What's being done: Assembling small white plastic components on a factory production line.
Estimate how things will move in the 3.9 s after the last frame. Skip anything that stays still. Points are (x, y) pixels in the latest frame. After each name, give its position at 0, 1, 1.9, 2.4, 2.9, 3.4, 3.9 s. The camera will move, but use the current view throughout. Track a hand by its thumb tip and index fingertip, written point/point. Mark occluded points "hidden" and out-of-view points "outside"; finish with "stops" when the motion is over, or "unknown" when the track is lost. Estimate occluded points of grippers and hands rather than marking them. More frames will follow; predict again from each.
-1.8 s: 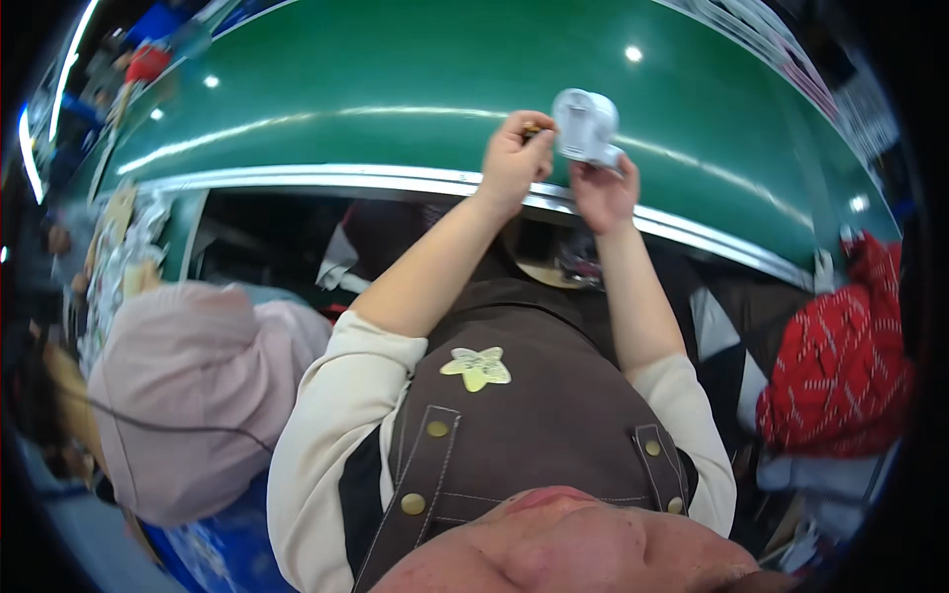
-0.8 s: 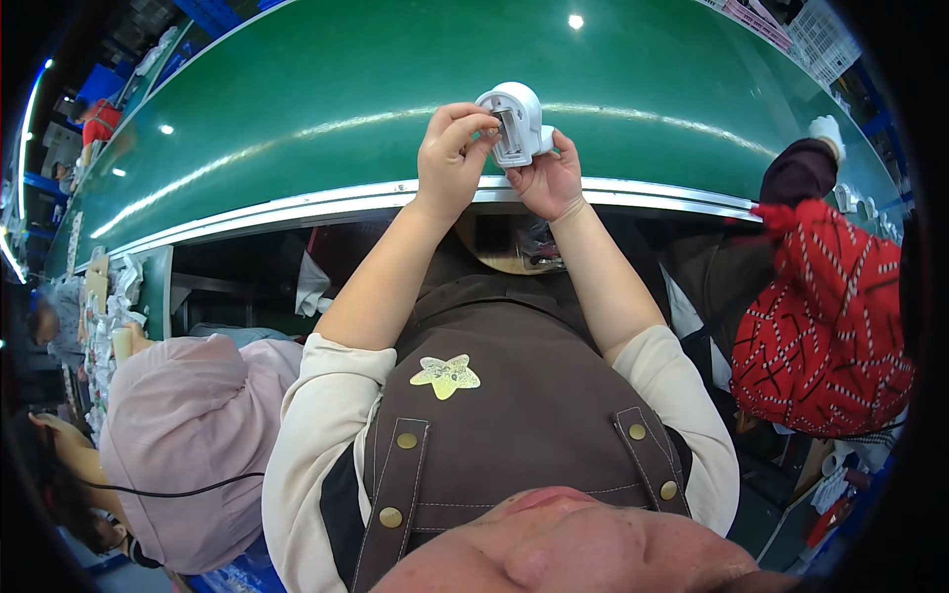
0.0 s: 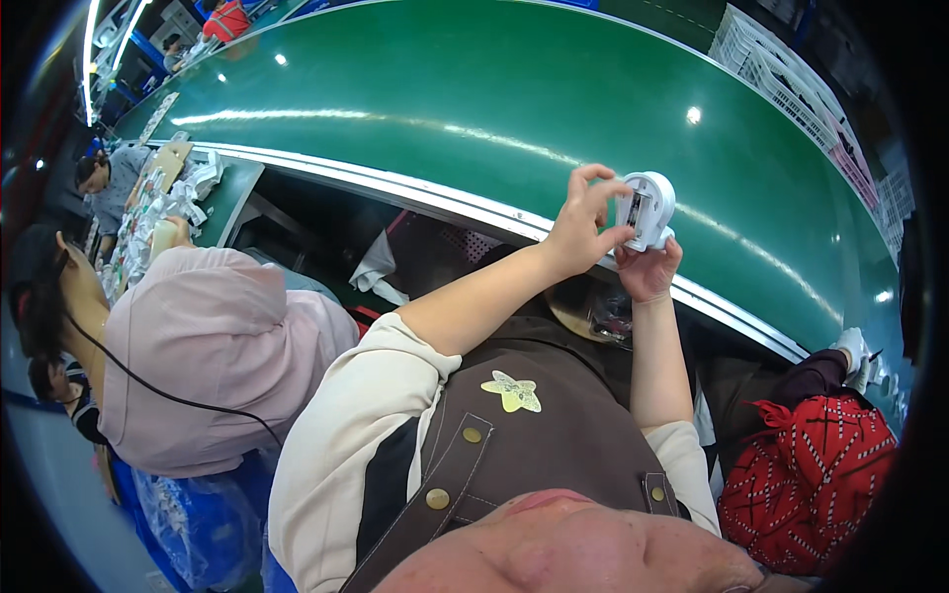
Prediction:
white plastic toilet-shaped toy: (647, 211) (633, 211) (635, 228) (636, 234) (629, 233) (632, 235) (635, 239)
small black battery: (635, 209) (626, 204) (629, 218) (620, 229) (615, 231) (620, 230) (626, 228)
left hand: (628, 233)/(631, 196) (619, 202)/(621, 195) (626, 231)/(630, 209) (622, 240)/(630, 222) (610, 244)/(621, 218) (612, 234)/(622, 228) (619, 235)/(639, 224)
right hand: (673, 234)/(644, 206) (623, 239)/(619, 209) (616, 241)/(616, 209) (610, 246)/(610, 218) (600, 253)/(606, 215) (615, 253)/(615, 211) (614, 254)/(616, 209)

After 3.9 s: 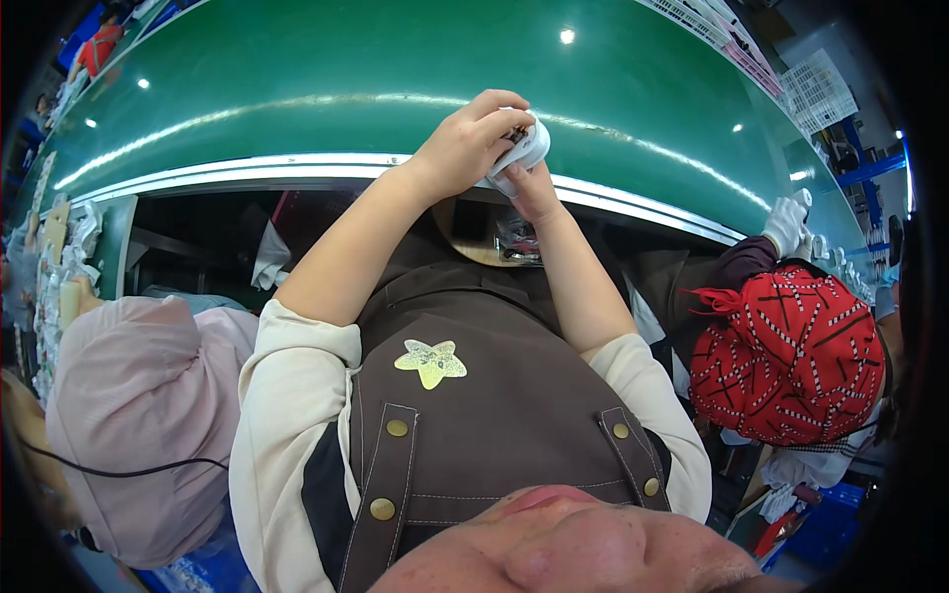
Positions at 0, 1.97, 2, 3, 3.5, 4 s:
white plastic toilet-shaped toy: (528, 147) (490, 122) (486, 118) (675, 159) (764, 334) (593, 105)
left hand: (510, 143)/(529, 124) (481, 149)/(459, 83) (477, 146)/(453, 80) (483, 163)/(485, 109) (487, 159)/(496, 134) (480, 153)/(490, 138)
right hand: (510, 165)/(500, 124) (493, 141)/(513, 105) (499, 140)/(522, 102) (695, 217)/(739, 166) (766, 361)/(787, 230) (630, 134)/(664, 98)

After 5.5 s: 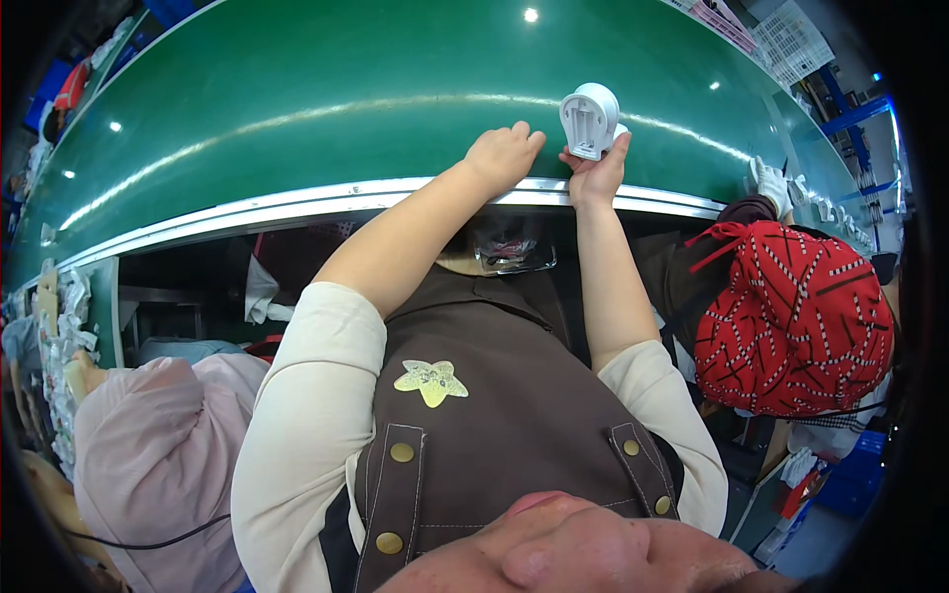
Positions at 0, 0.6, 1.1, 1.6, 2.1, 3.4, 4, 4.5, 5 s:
white plastic toilet-shaped toy: (590, 122) (566, 124) (539, 131) (546, 122) (591, 127) stops
small black battery: hidden (521, 119) (492, 134) (483, 133) (482, 139) hidden hidden hidden hidden
left hand: (528, 154)/(530, 146) (534, 125)/(541, 115) (510, 135)/(498, 121) (491, 143)/(485, 127) (490, 145)/(490, 120) (483, 153)/(481, 143) (474, 130)/(469, 129) (458, 131)/(455, 129) (454, 131)/(457, 134)
right hand: (630, 136)/(598, 123) (606, 127)/(585, 115) (555, 135)/(587, 111) (535, 142)/(593, 109) (524, 152)/(544, 125) (497, 142)/(492, 143) (482, 126)/(481, 121) (475, 121)/(473, 118) (487, 124)/(487, 121)

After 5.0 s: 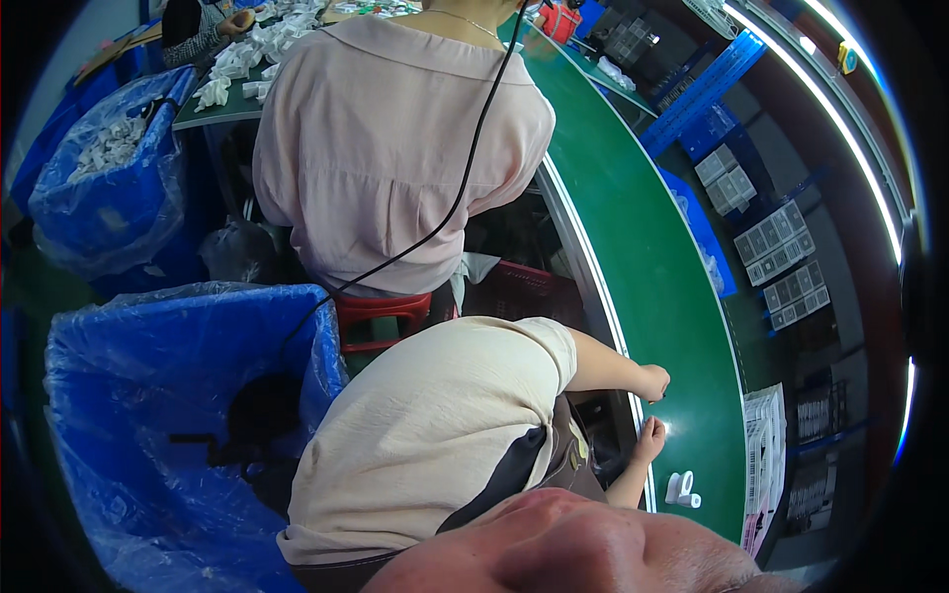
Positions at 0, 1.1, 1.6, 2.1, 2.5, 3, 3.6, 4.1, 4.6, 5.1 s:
small black battery: hidden hidden (635, 393) hidden hidden hidden hidden hidden hidden (633, 412)
left hand: (651, 398)/(649, 401) (640, 391)/(639, 389) (634, 390)/(633, 386) (628, 399)/(631, 396) (628, 399)/(630, 396) (627, 399)/(630, 397) (629, 399)/(631, 398) (627, 401)/(630, 400) stops
right hand: (651, 417)/(649, 418) (626, 430)/(638, 425) (622, 438)/(636, 430) (620, 441)/(636, 431) (621, 442)/(635, 433) (620, 442)/(635, 433) (621, 442)/(635, 433) (619, 444)/(633, 435) (619, 442)/(631, 436) (626, 422)/(634, 419)

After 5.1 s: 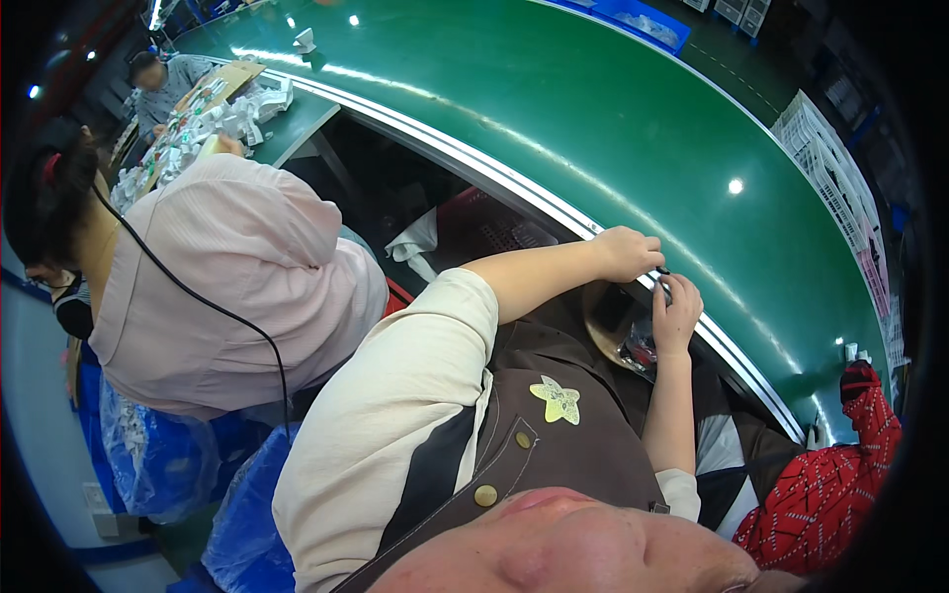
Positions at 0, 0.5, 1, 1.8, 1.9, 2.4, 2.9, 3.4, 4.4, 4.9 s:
left hand: (650, 269)/(653, 263) (657, 269)/(658, 261) (655, 267)/(654, 260) (657, 236)/(653, 234) (657, 236)/(652, 234) (657, 247)/(650, 240) (648, 243)/(643, 239) (647, 244)/(642, 240) unknown
right hand: (660, 287)/(667, 278) (662, 271)/(665, 268) (662, 269)/(664, 266) (659, 273)/(663, 268) (660, 272)/(663, 268) (660, 282)/(661, 277) (636, 344)/(652, 321) (641, 404)/(659, 394) (673, 409)/(685, 426) (670, 408)/(667, 429)

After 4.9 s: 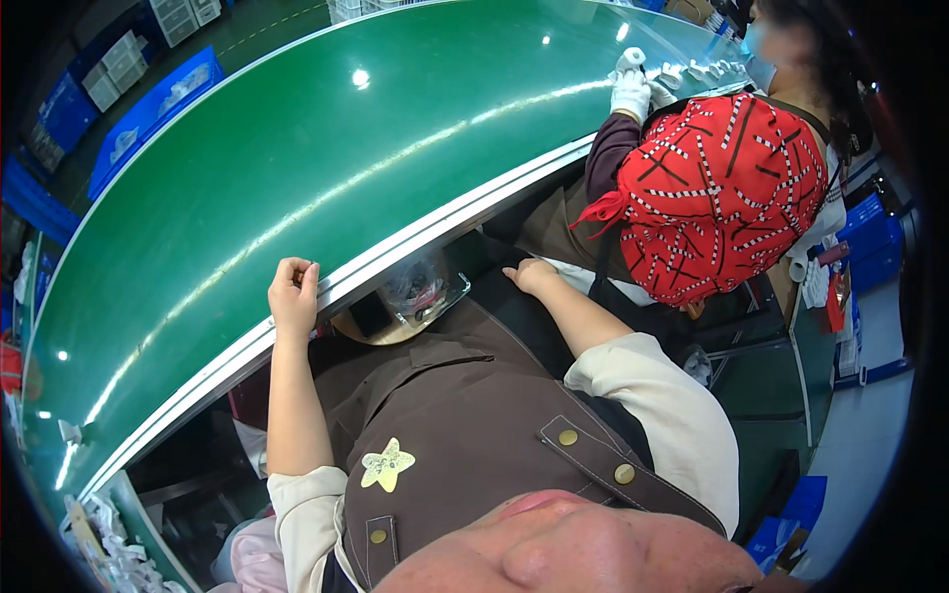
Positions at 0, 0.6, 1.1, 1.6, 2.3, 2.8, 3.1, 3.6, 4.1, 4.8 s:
small black battery: hidden hidden hidden hidden hidden hidden hidden (326, 250) (323, 253) (309, 271)
left hand: (314, 266)/(307, 269) (313, 266)/(305, 270) (315, 267)/(308, 272) (315, 269)/(309, 273) (317, 269)/(310, 274) (321, 261)/(314, 256) (326, 253)/(324, 241) (332, 250)/(330, 245) (336, 252)/(327, 247) (321, 265)/(317, 263)
right hand: (502, 269)/(524, 274) (506, 269)/(519, 273) (512, 283)/(522, 286) (517, 296)/(530, 302) (512, 277)/(514, 267) (517, 259)/(521, 260) (521, 251)/(529, 253) (506, 276)/(526, 280) (432, 232)/(443, 238) (359, 238)/(367, 235)

